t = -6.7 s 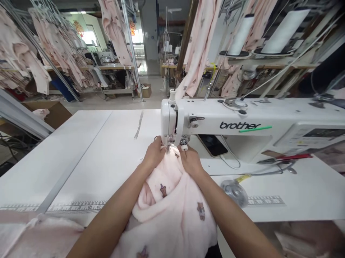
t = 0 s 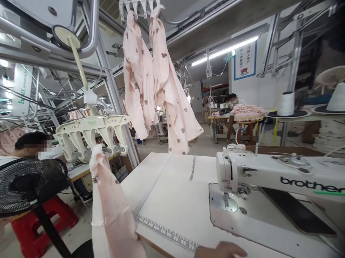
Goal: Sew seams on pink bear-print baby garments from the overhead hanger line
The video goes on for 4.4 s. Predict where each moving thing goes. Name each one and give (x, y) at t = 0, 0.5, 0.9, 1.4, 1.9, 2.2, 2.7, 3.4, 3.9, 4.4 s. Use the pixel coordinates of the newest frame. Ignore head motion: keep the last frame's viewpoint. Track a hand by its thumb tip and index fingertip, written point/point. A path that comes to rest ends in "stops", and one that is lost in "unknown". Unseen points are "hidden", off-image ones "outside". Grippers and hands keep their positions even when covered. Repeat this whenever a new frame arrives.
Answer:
pink bear-print fleece garment: hidden (123, 243) (117, 243) outside (234, 257) (230, 246) outside outside outside outside

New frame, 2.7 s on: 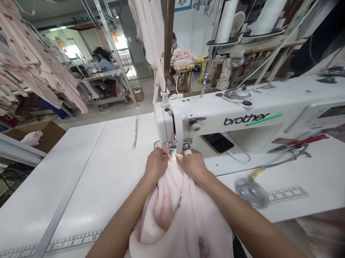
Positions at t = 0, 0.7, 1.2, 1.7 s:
left hand: (166, 155)/(167, 157) (165, 152)/(166, 152) (165, 154)/(168, 150) (166, 154)/(169, 151)
right hand: (180, 155)/(180, 159) (179, 153)/(179, 155) (177, 152)/(179, 154) (184, 149)/(181, 151)

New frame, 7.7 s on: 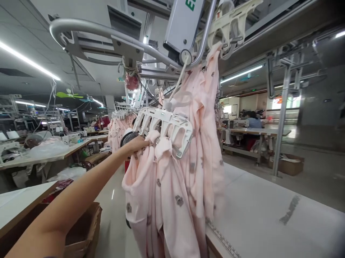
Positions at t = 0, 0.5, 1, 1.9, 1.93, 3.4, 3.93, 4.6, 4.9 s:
pink bear-print fleece garment: (154, 197) (188, 181) outside outside outside outside outside outside outside
left hand: (153, 144)/(148, 147) (218, 83)/(209, 72) (306, 223)/(302, 191) outside outside outside outside outside outside

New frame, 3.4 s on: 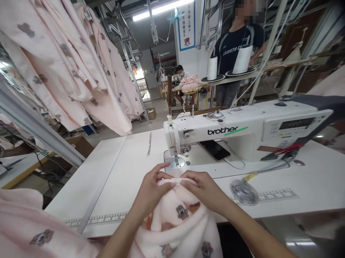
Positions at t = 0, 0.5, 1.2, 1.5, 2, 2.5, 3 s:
pink bear-print fleece garment: (179, 224) (182, 205) (184, 202) (184, 206) (183, 206) (183, 207) (184, 199)
left hand: (176, 180)/(170, 164) (174, 164)/(171, 154) (174, 160)/(174, 154) (173, 160)/(174, 154) (173, 159)/(175, 153) (173, 158)/(173, 152) (172, 159)/(173, 155)
right hand: (182, 180)/(182, 187) (182, 164)/(183, 166) (184, 161)/(185, 164) (185, 160)/(185, 163) (185, 159)/(186, 162) (183, 158)/(185, 161) (187, 155)/(186, 155)

